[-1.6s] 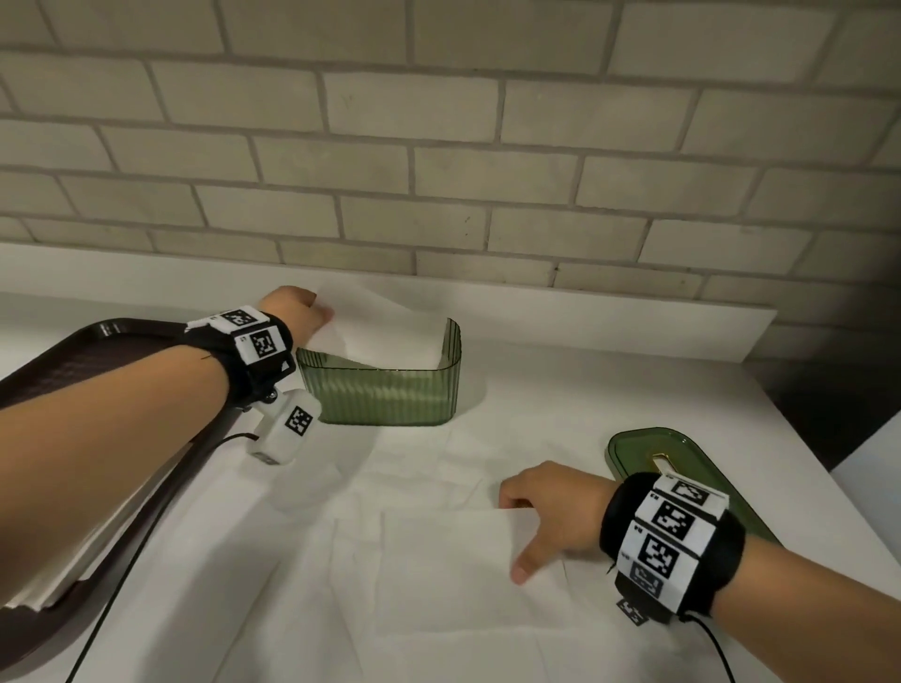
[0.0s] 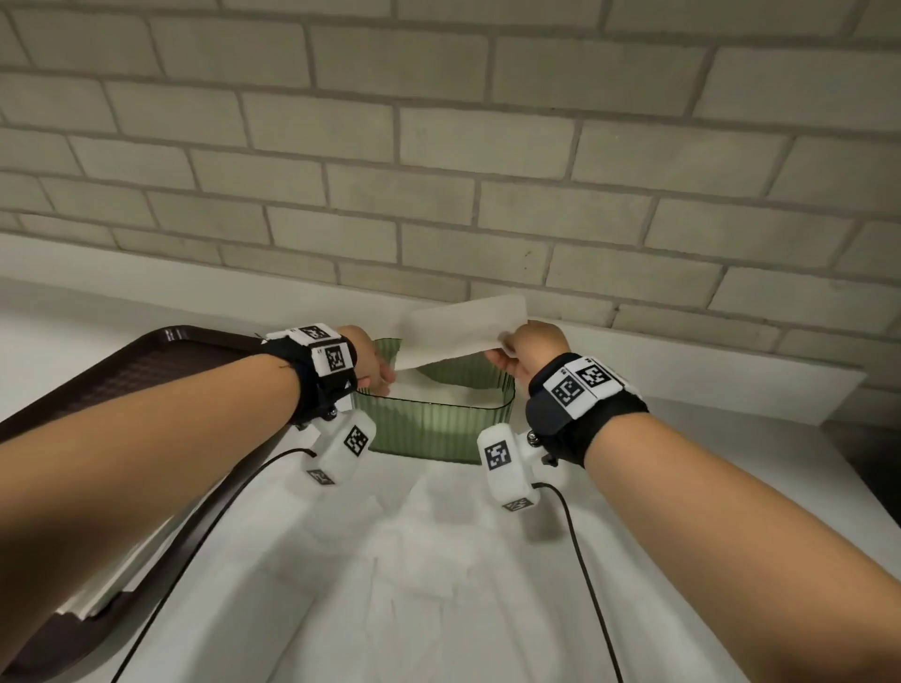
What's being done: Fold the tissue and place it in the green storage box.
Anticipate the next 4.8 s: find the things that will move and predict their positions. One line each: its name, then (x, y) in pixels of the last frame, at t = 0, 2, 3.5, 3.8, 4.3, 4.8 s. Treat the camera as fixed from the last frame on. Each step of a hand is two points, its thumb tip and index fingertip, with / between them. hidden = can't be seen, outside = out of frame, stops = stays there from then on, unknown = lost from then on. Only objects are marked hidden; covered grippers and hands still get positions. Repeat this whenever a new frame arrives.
white folded tissue: (458, 331) (439, 397) (220, 521) (220, 521) (220, 521) hidden
white folded tissue: hidden hidden outside (532, 672) (430, 485) (442, 351)
left hand: (380, 390)/(377, 384) (393, 357)/(396, 348) outside (144, 666)/(133, 655) (370, 499)/(379, 470) (401, 319)/(397, 305)
right hand: (498, 341)/(499, 330) (497, 371)/(498, 367) (513, 647)/(501, 603) (525, 557)/(533, 556) (526, 428)/(503, 413) (512, 370)/(528, 352)

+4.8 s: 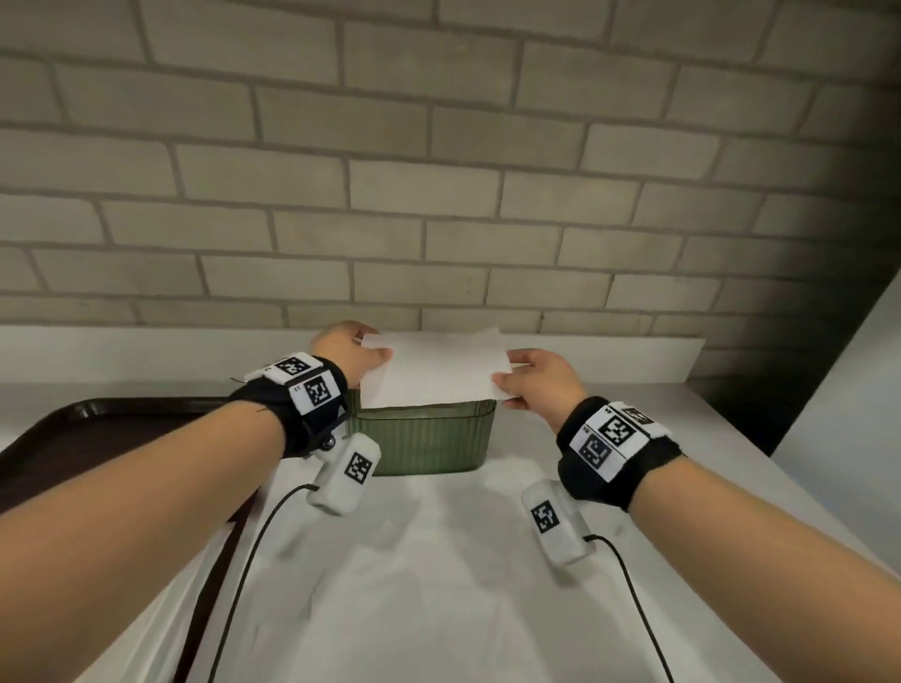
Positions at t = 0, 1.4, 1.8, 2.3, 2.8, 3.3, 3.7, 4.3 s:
white folded tissue: (434, 369) (452, 409) (452, 409) hidden hidden hidden hidden hidden
white folded tissue: hidden (572, 568) (489, 448) (420, 378) (425, 397) (435, 407) (440, 405) (452, 409)
left hand: (388, 347)/(376, 336) (474, 430)/(453, 364) (497, 453)/(468, 417) (382, 344)/(394, 340) (395, 375)/(401, 370) (426, 413)/(418, 383) (429, 413)/(431, 392) (441, 418)/(444, 414)
right hand: (496, 375)/(501, 359) (560, 513)/(551, 492) (523, 394)/(515, 393) (537, 472)/(530, 442) (562, 570)/(544, 518) (548, 594)/(528, 535) (551, 520)/(544, 513) (541, 557)/(523, 534)

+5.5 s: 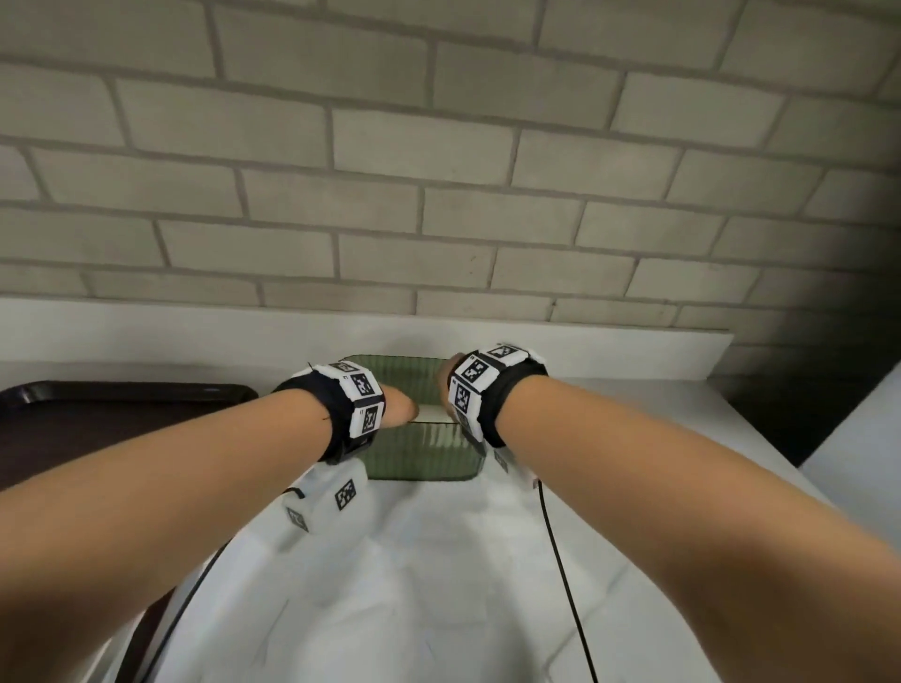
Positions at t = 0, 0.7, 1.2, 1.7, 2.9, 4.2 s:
white folded tissue: (431, 414) (408, 413) stops
white folded tissue: hidden (524, 662) (523, 643) (512, 616) (286, 480) (368, 345)
white folded tissue: hidden (640, 673) (626, 681) (640, 600) (422, 290) (371, 339)
left hand: (410, 406)/(396, 409) (515, 588)/(507, 568) (538, 632)/(543, 562) (536, 517)/(525, 515) (208, 421)/(226, 423) (322, 368)/(314, 365)
right hand: (474, 434)/(467, 404) (633, 629)/(596, 584) (633, 652)/(628, 595) (667, 518)/(646, 510) (464, 227)/(453, 226) (428, 329)/(429, 343)

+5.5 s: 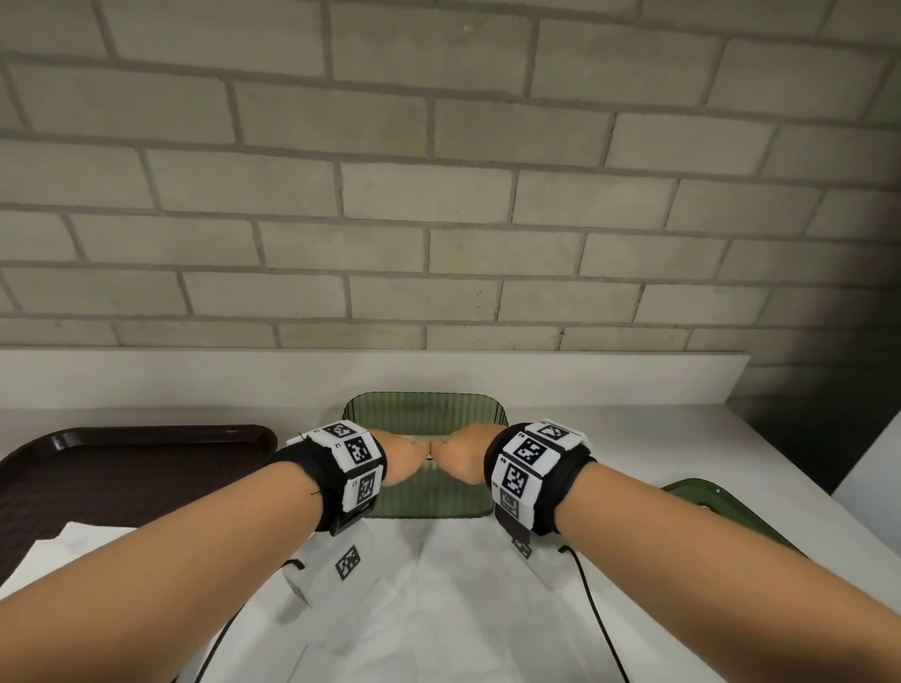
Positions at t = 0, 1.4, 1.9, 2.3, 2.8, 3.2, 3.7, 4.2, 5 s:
white folded tissue: hidden outside outside (612, 621) (546, 376) (412, 354) (418, 434) (425, 433) (406, 445)
white folded tissue: hidden outside (514, 676) (436, 682) (431, 660) (431, 660) (446, 649) (370, 512) (368, 381)
left hand: (420, 438)/(399, 451) (553, 651)/(544, 611) (499, 612)/(504, 616) (403, 600)/(373, 628) (424, 629)/(392, 579) (438, 663)/(427, 589) (441, 611)/(439, 586) (331, 441)/(336, 452) (299, 368)/(308, 364)
right hand: (442, 447)/(453, 461) outside outside/(613, 674) (684, 553)/(666, 560) (558, 381)/(551, 369) (450, 363)/(445, 347) (479, 425)/(485, 386) (470, 426)/(454, 422) (462, 436)/(476, 457)

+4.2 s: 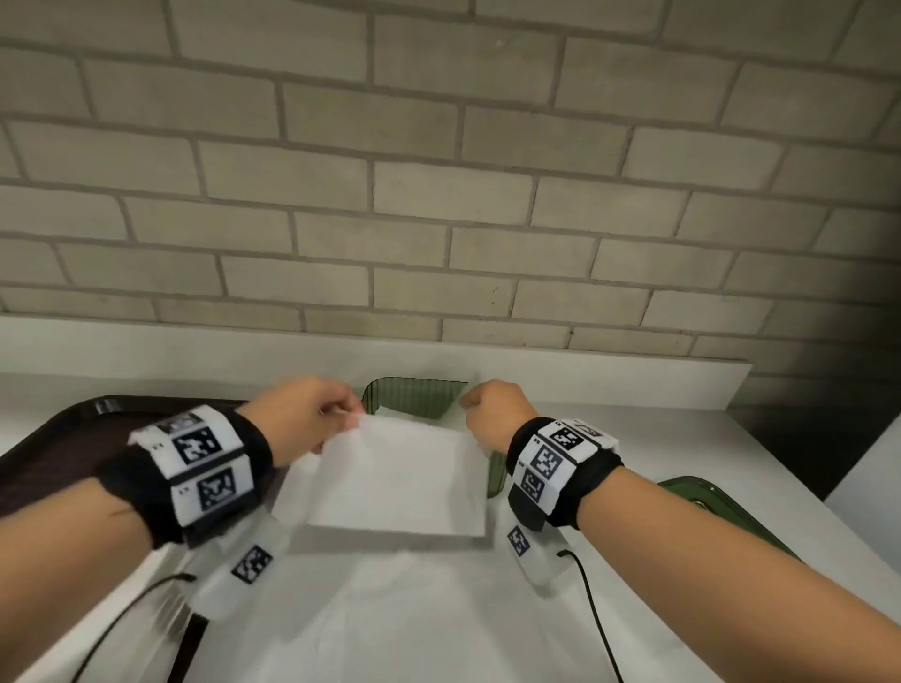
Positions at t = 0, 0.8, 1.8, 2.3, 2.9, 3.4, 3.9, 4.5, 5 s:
white folded tissue: (439, 415) (422, 425) hidden hidden hidden hidden hidden hidden hidden
white folded tissue: (391, 476) (390, 364) (428, 424) (445, 428) (437, 430) stops
white folded tissue: hidden hidden hidden hidden hidden (443, 640) (448, 633) (414, 422) (421, 382)
white folded tissue: hidden hidden hidden hidden hidden hidden (613, 631) (613, 631) (589, 607)
left hand: (356, 414)/(361, 424) (327, 348)/(334, 346) (395, 389)/(403, 386) (422, 435)/(412, 438) (433, 401)/(423, 398) (404, 637)/(399, 573) (404, 587)/(387, 570) (372, 360)/(377, 358) (379, 338)/(382, 338)
right hand: (482, 412)/(467, 407) (474, 420)/(486, 440) (487, 416)/(485, 421) unknown

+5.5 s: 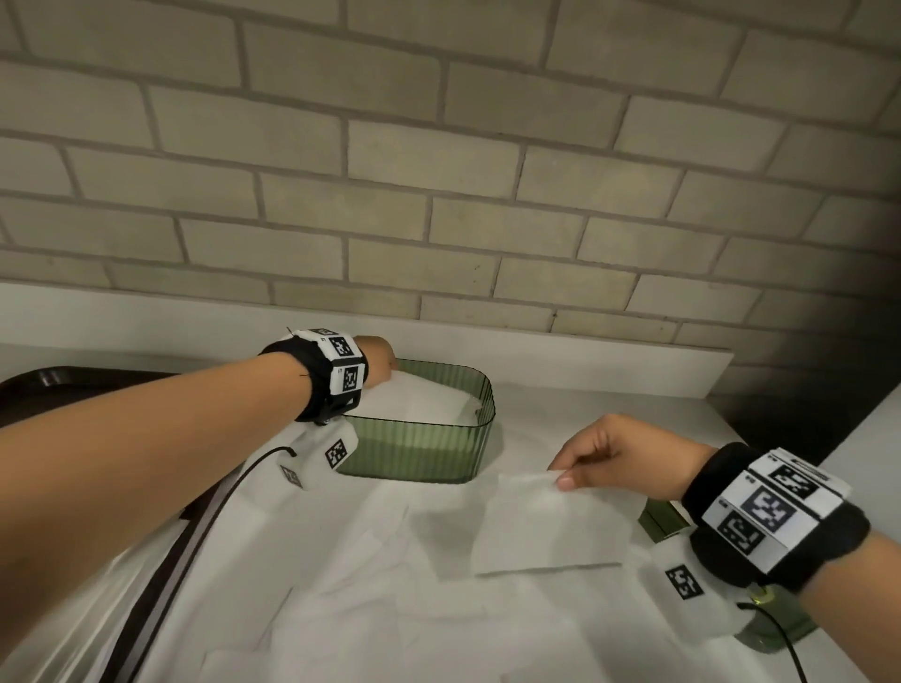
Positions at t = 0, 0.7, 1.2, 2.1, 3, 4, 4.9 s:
white folded tissue: (415, 399) (390, 406) (436, 408) hidden hidden hidden hidden
white folded tissue: (552, 524) (503, 429) (440, 301) (392, 390) (404, 412) stops
white folded tissue: hidden hidden hidden hidden hidden (455, 576) (487, 512)
left hand: (383, 368)/(383, 368) (371, 367)/(376, 360) (419, 410)/(399, 393) (334, 371)/(353, 379) (392, 366)/(405, 371) (408, 495)/(403, 500) (429, 576)/(431, 580)
right hand: (552, 487)/(546, 484) (520, 385)/(512, 392) (473, 259)/(465, 262) (399, 367)/(403, 363) (436, 435)/(417, 411) (472, 540)/(480, 510) (545, 468)/(568, 470)

